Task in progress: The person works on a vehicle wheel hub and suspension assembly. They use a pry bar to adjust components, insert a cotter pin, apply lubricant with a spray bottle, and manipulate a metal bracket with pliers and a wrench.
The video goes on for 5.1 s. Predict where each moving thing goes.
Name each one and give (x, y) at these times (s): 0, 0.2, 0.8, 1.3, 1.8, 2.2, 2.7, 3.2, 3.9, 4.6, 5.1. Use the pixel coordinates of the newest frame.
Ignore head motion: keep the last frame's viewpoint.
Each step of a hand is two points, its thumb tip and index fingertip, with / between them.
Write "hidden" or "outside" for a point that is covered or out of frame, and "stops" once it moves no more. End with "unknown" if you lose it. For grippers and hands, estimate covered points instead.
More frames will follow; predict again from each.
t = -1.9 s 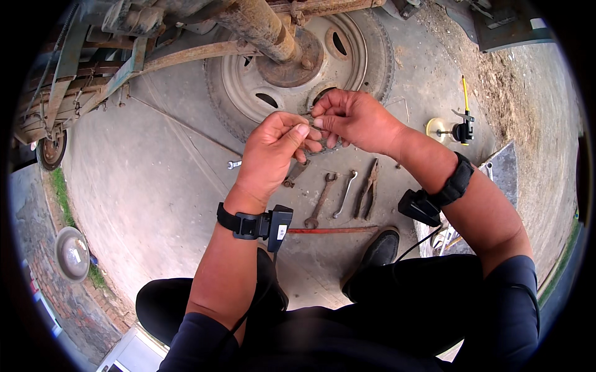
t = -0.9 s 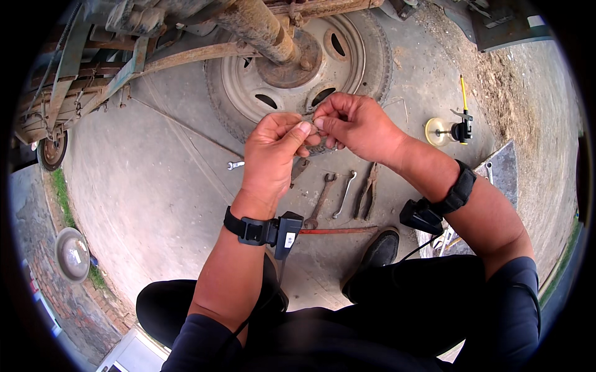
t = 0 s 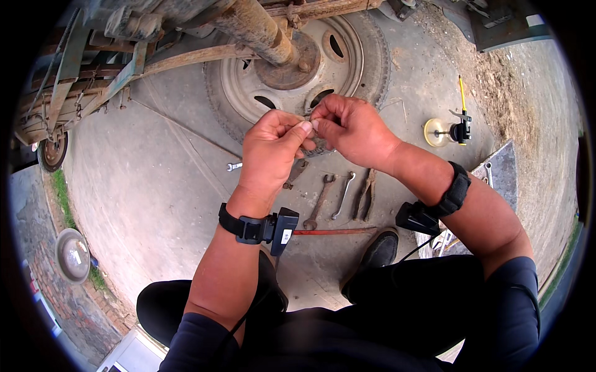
thin metal cotter pin: (311, 123) (312, 123) (309, 129) (313, 125) (310, 126) (326, 133) (314, 124) (316, 125) (314, 117) (328, 68) (307, 66)
left hand: (307, 124)/(304, 124) (308, 124)/(306, 126) (302, 121)/(300, 129) (304, 120)/(304, 122) (298, 119)/(300, 124) (310, 128)/(314, 132) (302, 120)/(303, 125) (304, 123)/(307, 127) (302, 116)/(304, 116) unknown
right hand: (318, 125)/(318, 124) (319, 127)/(320, 125) (310, 133)/(311, 136) (319, 123)/(316, 139) (320, 134)/(323, 127) (336, 130)/(340, 143) (325, 131)/(330, 122) (329, 124)/(333, 127) (323, 116)/(321, 129) (335, 75)/(330, 73) (315, 67)/(311, 65)

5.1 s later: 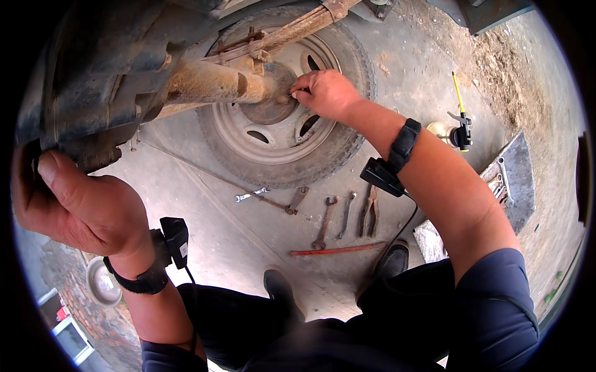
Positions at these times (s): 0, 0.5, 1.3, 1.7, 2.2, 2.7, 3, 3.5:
left hand: (42, 155)/(34, 118) (35, 157)/(34, 132) (31, 162)/(31, 135) (40, 165)/(26, 138) (34, 163)/(30, 133) (39, 163)/(25, 133) (39, 163)/(27, 131) (34, 163)/(31, 133)

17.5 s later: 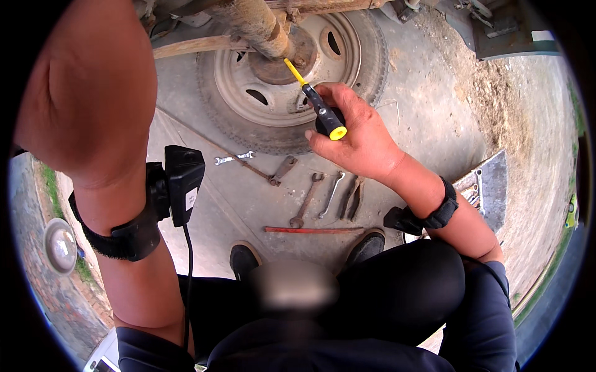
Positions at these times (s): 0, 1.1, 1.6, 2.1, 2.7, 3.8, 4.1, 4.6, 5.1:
spray bottle with black head and yellow nozzle: (324, 115) (266, 138) (258, 140) (258, 136) (301, 163) (242, 128) (259, 128) (265, 126) (263, 122)
right hand: (316, 133)/(320, 94) (292, 177)/(298, 119) (321, 161)/(322, 131) (312, 184)/(313, 133) (305, 182)/(301, 137) (323, 179)/(317, 134) (323, 180)/(318, 135) stops

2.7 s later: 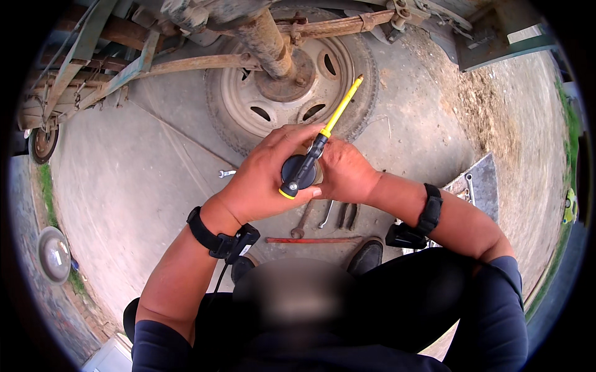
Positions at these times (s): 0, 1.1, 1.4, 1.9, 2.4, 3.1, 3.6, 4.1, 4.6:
spray bottle with black head and yellow nozzle: (304, 169) (249, 139) (265, 140) (270, 139) (267, 135) (266, 134) (321, 168) (360, 183) (420, 147)
left hand: (314, 192)/(321, 128) (263, 148)/(266, 120) (283, 141)/(279, 123) (284, 140)/(281, 122) (280, 135)/(281, 116) (280, 137)/(279, 114) (327, 176)/(320, 144) (358, 188)/(357, 150) (348, 194)/(348, 165)
right hand: (306, 190)/(302, 148) (322, 187)/(316, 146) (322, 188)/(316, 147) (325, 188)/(319, 149) (326, 188)/(319, 149) (325, 188)/(320, 150) (335, 166)/(335, 169) (364, 172)/(374, 179) (428, 146)/(436, 145)

